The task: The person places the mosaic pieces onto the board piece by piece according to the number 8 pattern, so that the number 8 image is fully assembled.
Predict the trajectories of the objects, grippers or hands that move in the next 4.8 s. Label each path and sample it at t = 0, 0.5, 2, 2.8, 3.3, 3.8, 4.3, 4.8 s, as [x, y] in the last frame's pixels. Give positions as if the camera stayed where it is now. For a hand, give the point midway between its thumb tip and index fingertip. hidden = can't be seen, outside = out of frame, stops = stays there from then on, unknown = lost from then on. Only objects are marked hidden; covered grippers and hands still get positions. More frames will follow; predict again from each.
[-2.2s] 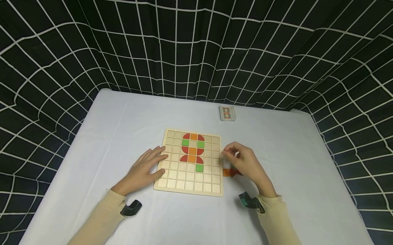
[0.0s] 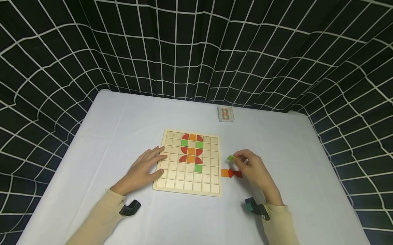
green square tile: [231, 159] [219, 150] [189, 149] [182, 162] [181, 166] stops
right hand: [238, 159] [225, 152] [196, 148] [188, 161] [187, 164] [188, 164] [188, 164] [195, 159]

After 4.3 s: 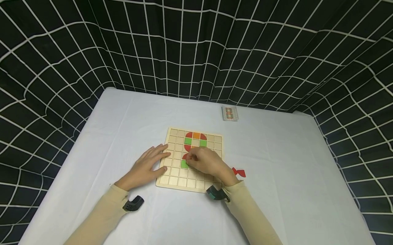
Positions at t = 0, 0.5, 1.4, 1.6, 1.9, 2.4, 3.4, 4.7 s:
red quarter-circle tile: [241, 173] [241, 173] [241, 173] [241, 173] [241, 173] [241, 173] [242, 171] [246, 166]
right hand: [191, 162] [198, 157] [225, 145] [232, 143] [238, 142] [244, 145] [246, 171] [247, 170]

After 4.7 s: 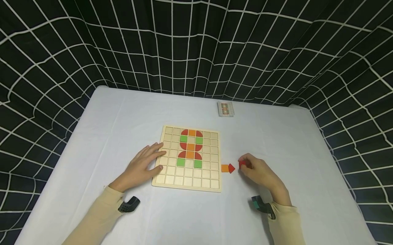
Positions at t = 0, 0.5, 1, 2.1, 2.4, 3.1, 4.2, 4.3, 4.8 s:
red quarter-circle tile: [243, 163] [238, 160] [229, 154] [209, 151] [205, 154] [199, 166] [196, 173] stops
right hand: [244, 166] [241, 160] [233, 156] [215, 151] [212, 155] [205, 165] [202, 172] stops

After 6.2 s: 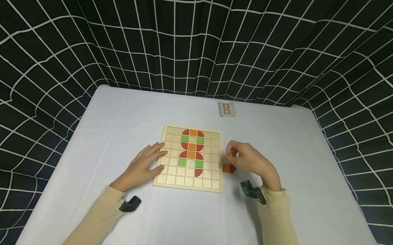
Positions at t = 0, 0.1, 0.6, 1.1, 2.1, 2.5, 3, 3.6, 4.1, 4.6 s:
orange square tile: [226, 168] [226, 168] [225, 168] [225, 167] [225, 145] [215, 144] [205, 150] [193, 160] [190, 168] [190, 172]
right hand: [231, 158] [231, 159] [229, 167] [230, 168] [225, 148] [220, 147] [211, 152] [200, 160] [196, 168] [196, 170]

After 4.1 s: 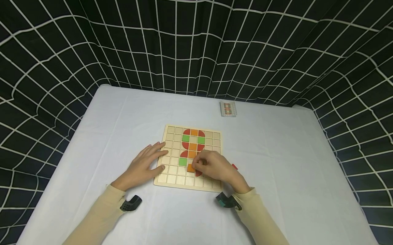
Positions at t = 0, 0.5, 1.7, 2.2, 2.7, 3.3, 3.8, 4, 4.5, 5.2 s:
red quarter-circle tile: [235, 167] [235, 167] [235, 167] [235, 167] [235, 167] [235, 167] [235, 169] [235, 169] [234, 169] [234, 157]
right hand: [197, 167] [197, 170] [215, 152] [245, 149] [248, 151] [240, 163] [237, 169] [237, 169] [237, 170] [237, 158]

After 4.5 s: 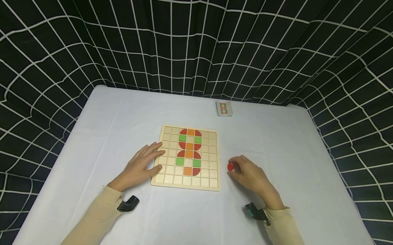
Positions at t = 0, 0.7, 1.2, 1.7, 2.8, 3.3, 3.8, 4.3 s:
red quarter-circle tile: [230, 167] [230, 154] [214, 146] [197, 146] [180, 161] [178, 167] stops
right hand: [234, 168] [233, 157] [217, 148] [200, 148] [183, 164] [181, 169] stops

